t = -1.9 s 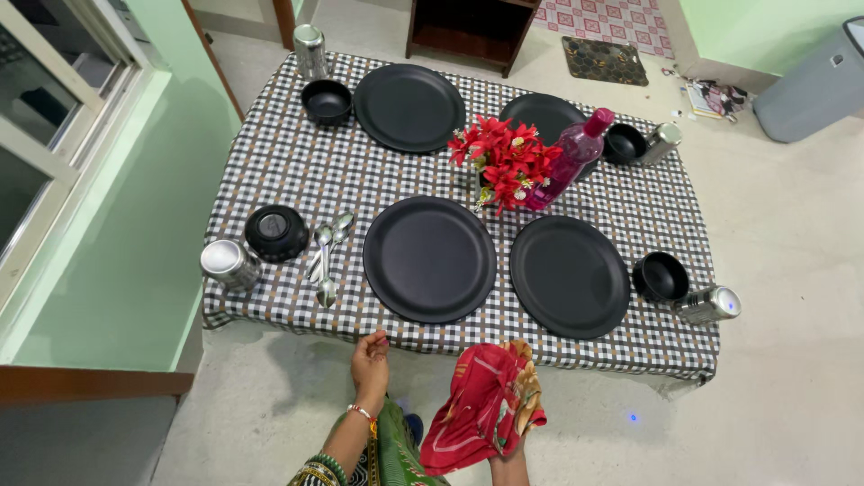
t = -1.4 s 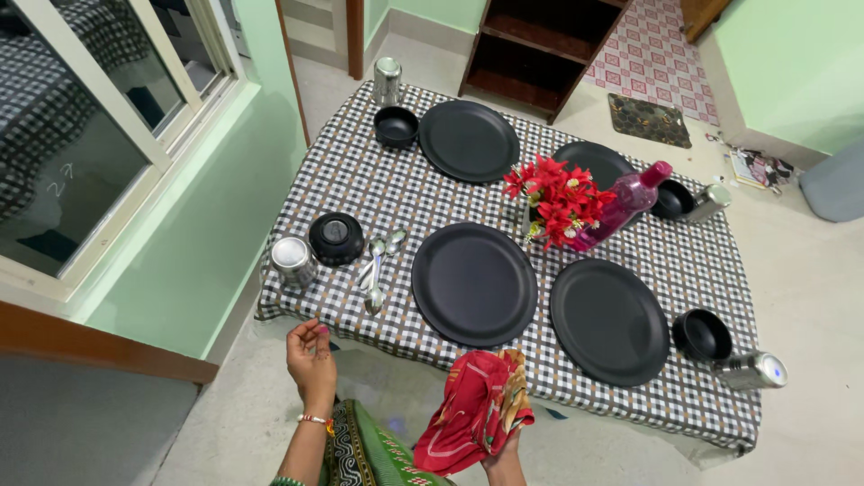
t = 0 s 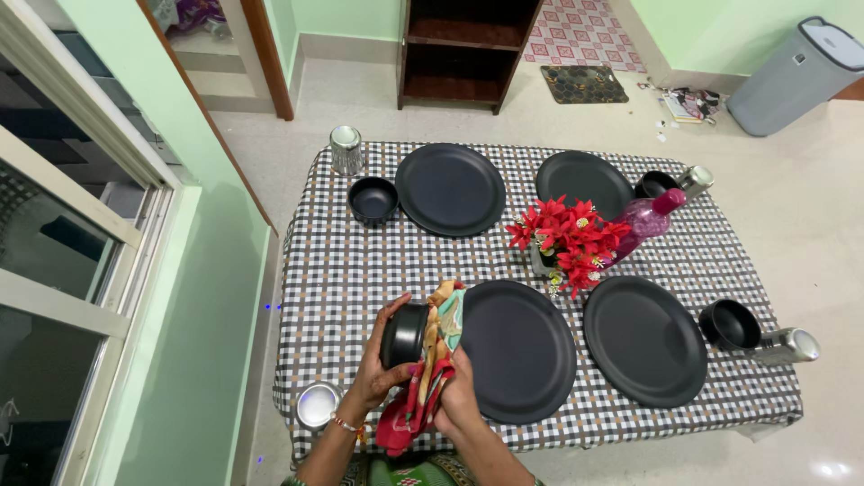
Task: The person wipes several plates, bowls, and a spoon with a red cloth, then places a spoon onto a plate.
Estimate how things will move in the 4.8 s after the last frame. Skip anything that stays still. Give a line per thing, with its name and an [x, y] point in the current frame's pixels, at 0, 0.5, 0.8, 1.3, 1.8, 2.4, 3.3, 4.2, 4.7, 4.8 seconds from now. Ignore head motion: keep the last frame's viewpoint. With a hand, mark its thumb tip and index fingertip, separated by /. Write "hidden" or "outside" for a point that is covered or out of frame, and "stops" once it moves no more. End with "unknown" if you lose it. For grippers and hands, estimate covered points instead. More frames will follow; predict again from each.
red patterned cloth: [427, 367] [432, 368] [424, 333] [459, 369] [503, 327] [464, 334] [477, 344] [449, 342] [470, 356] [459, 354]
small black bowl: [404, 336] [396, 344] [386, 334] [429, 343] [406, 321] [433, 310] [443, 325] [423, 311] [426, 333] [422, 327]
left hand: [420, 369]/[409, 297] [389, 336]/[416, 328] [382, 314]/[401, 310] [444, 388]/[419, 305] [374, 299]/[393, 318] [380, 300]/[410, 307] [408, 299]/[430, 304] [406, 317]/[420, 326] [363, 304]/[390, 310] [405, 321]/[390, 305]
right hand: [439, 349]/[431, 335] [437, 410]/[402, 387] [410, 338]/[395, 328] [459, 371]/[440, 305] [548, 324]/[514, 308] [470, 309]/[453, 290] [484, 312]/[474, 307] [433, 352]/[459, 315] [479, 321]/[466, 309] [469, 320]/[456, 314]

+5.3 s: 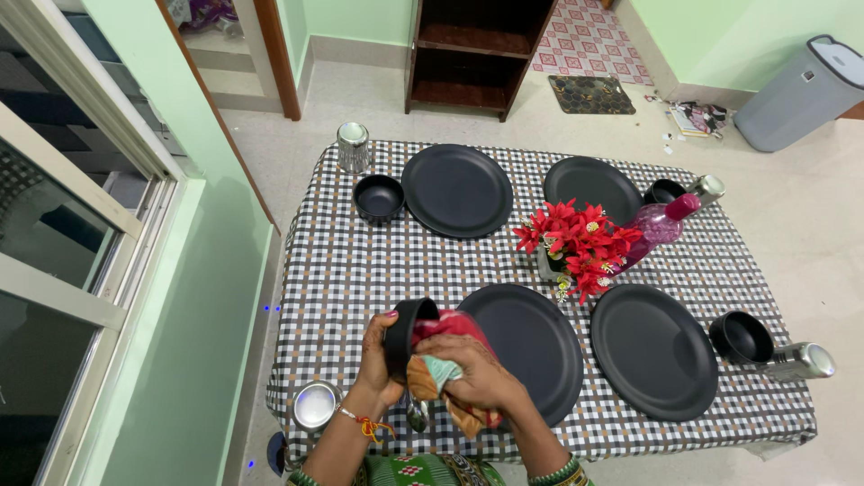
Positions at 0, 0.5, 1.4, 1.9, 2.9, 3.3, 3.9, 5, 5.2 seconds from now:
red patterned cloth: [445, 367] [456, 374] [400, 381] [472, 391] [461, 451] [457, 450] [457, 440] [435, 419] [426, 418]
small black bowl: [409, 337] [413, 336] [335, 335] [380, 328] [399, 332] [394, 342] [388, 346] stops
bunch of steel spoons: [417, 414] [417, 414] [385, 307] [359, 307] stops
left hand: [392, 313]/[422, 310] [402, 326]/[414, 296] [313, 333]/[325, 317] [355, 326]/[358, 321] [378, 350]/[369, 327] [384, 366]/[355, 342] [380, 370]/[346, 348] [359, 356]/[322, 308] [353, 337]/[336, 303]
right hand: [446, 383]/[422, 359] [442, 349]/[429, 338] [384, 332]/[378, 329] [462, 354]/[459, 362] [434, 417]/[449, 389] [431, 415]/[445, 387] [445, 407]/[443, 398] [450, 382]/[443, 385] [441, 386]/[433, 384]

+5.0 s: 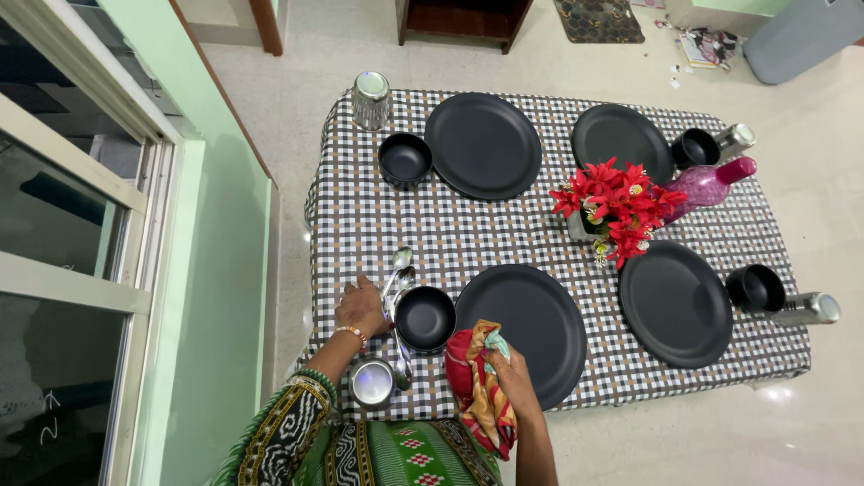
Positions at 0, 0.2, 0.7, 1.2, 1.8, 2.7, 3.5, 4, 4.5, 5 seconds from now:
red patterned cloth: [478, 385] [470, 385] [459, 390] [441, 402] [448, 440] outside [647, 418] [654, 361] [761, 324] [756, 348]
bunch of steel spoons: [398, 286] [396, 282] [391, 274] [381, 247] [323, 354] [373, 385] [598, 289] [616, 301] stops
steel spoon: hidden hidden hidden hidden hidden hidden hidden [601, 276] [710, 330] [707, 345]
left hand: [398, 326]/[355, 279] [389, 307]/[368, 273] [391, 301]/[372, 266] [371, 278]/[371, 256] [355, 402]/[339, 363] [374, 410]/[357, 392] [597, 301]/[597, 302] [602, 291]/[595, 284] [697, 347]/[696, 345] [779, 381]/[768, 362]
right hand: [492, 351]/[482, 352] [484, 355]/[473, 352] [474, 362]/[466, 350] [459, 374]/[453, 358] [471, 412]/[464, 399] [611, 469]/[600, 453] [668, 398]/[656, 388] [663, 336]/[650, 326] [771, 333]/[776, 289] [751, 336]/[754, 313]

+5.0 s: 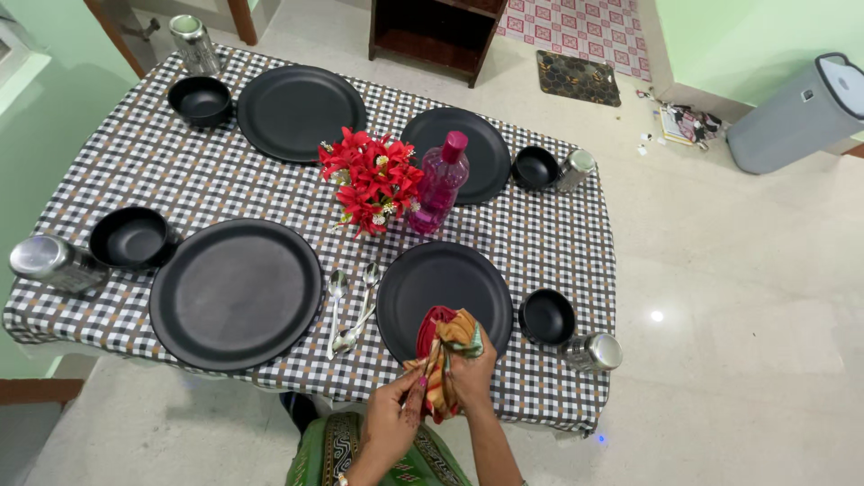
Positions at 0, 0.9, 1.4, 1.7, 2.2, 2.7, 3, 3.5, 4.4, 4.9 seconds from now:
red patterned cloth: [445, 354] [380, 366] [301, 403] [270, 408] [312, 411] [347, 412] [374, 417] [371, 373] [367, 378] [395, 377]
steel spoon: [358, 327] [284, 343] [257, 346] [245, 348] [228, 349] [219, 327] stops
steel spoon: [354, 332] [354, 332] [354, 332] [354, 332] [354, 332] [354, 332] [354, 332] [319, 353] [316, 413] [363, 384]
left hand: [421, 382]/[426, 363] [299, 359]/[311, 345] [229, 347]/[229, 309] [212, 333]/[230, 320] [243, 308]/[249, 303] [295, 314]/[291, 304] [351, 344]/[340, 318] [310, 365]/[326, 337] [343, 384]/[350, 339] [363, 378]/[371, 389]
right hand: [446, 340]/[453, 314] [422, 332]/[403, 316] [300, 389]/[290, 350] [274, 391]/[264, 350] [315, 384]/[325, 354] [354, 386]/[368, 358] [384, 388]/[395, 366] [367, 371]/[384, 325] [365, 390]/[353, 329] [389, 388]/[393, 335]

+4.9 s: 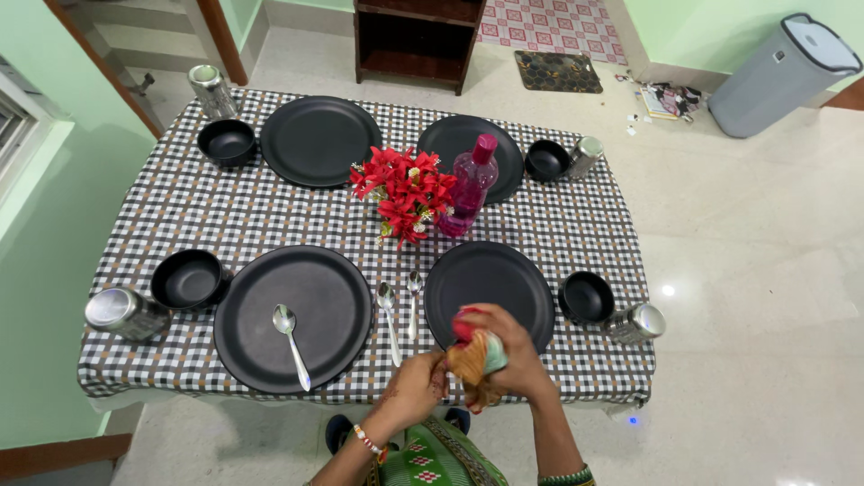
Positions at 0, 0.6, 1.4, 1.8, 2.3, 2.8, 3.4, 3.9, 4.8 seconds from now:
red patterned cloth: [474, 356] [477, 353] [521, 375] [541, 385] [546, 383] [528, 367] [493, 338] [446, 344] [434, 337]
steel spoon: [444, 367] [453, 340] [482, 359] [477, 344] [501, 341] [487, 333] stops
steel spoon: [390, 316] [390, 316] [390, 316] [390, 316] [390, 316] [380, 302] [408, 326] [408, 334] [409, 350]
left hand: [442, 363]/[449, 373] [444, 355]/[458, 370] [469, 379]/[476, 396] [478, 352]/[479, 357] [495, 349]/[485, 345] [393, 333]/[377, 321] [406, 348]/[402, 344] [422, 373]/[416, 354] [408, 364]/[407, 360]
right hand: [468, 369]/[468, 318] [465, 371]/[466, 319] [519, 370]/[523, 335] [541, 365]/[556, 345] [541, 361]/[552, 341] [532, 344]/[553, 326] [491, 319]/[507, 295] [442, 363]/[423, 314] [420, 336]/[435, 294]

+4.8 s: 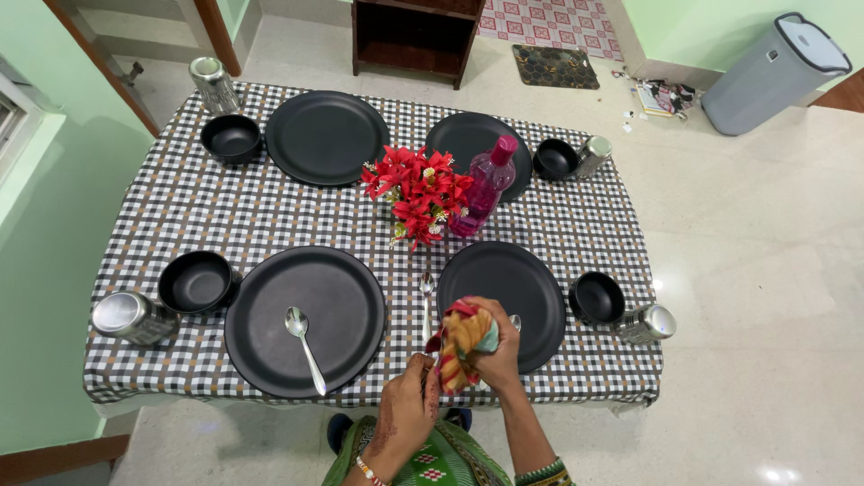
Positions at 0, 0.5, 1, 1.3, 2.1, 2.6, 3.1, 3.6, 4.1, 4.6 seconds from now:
red patterned cloth: [462, 344] [500, 348] [449, 375] [405, 393] [397, 350] [388, 293] [377, 295] [371, 286] [365, 278] [360, 271]
steel spoon: [435, 356] [429, 321] [451, 328] [381, 338] [339, 249] [295, 132] [309, 103] stops
left hand: [435, 371]/[433, 366] [425, 354]/[429, 348] [415, 355]/[402, 330] [368, 333]/[378, 323] [327, 218]/[324, 220] [333, 162]/[337, 166] [313, 140]/[314, 142] [310, 145]/[305, 121] [307, 142]/[304, 125] [322, 143]/[308, 124]
right hand: [447, 343]/[462, 301] [529, 319]/[515, 296] [440, 354]/[446, 337] [382, 374]/[386, 354] [384, 352]/[387, 335] [380, 294]/[383, 280] [396, 275]/[405, 266] [418, 233]/[431, 228] [430, 213]/[443, 208] [395, 236]/[407, 227]

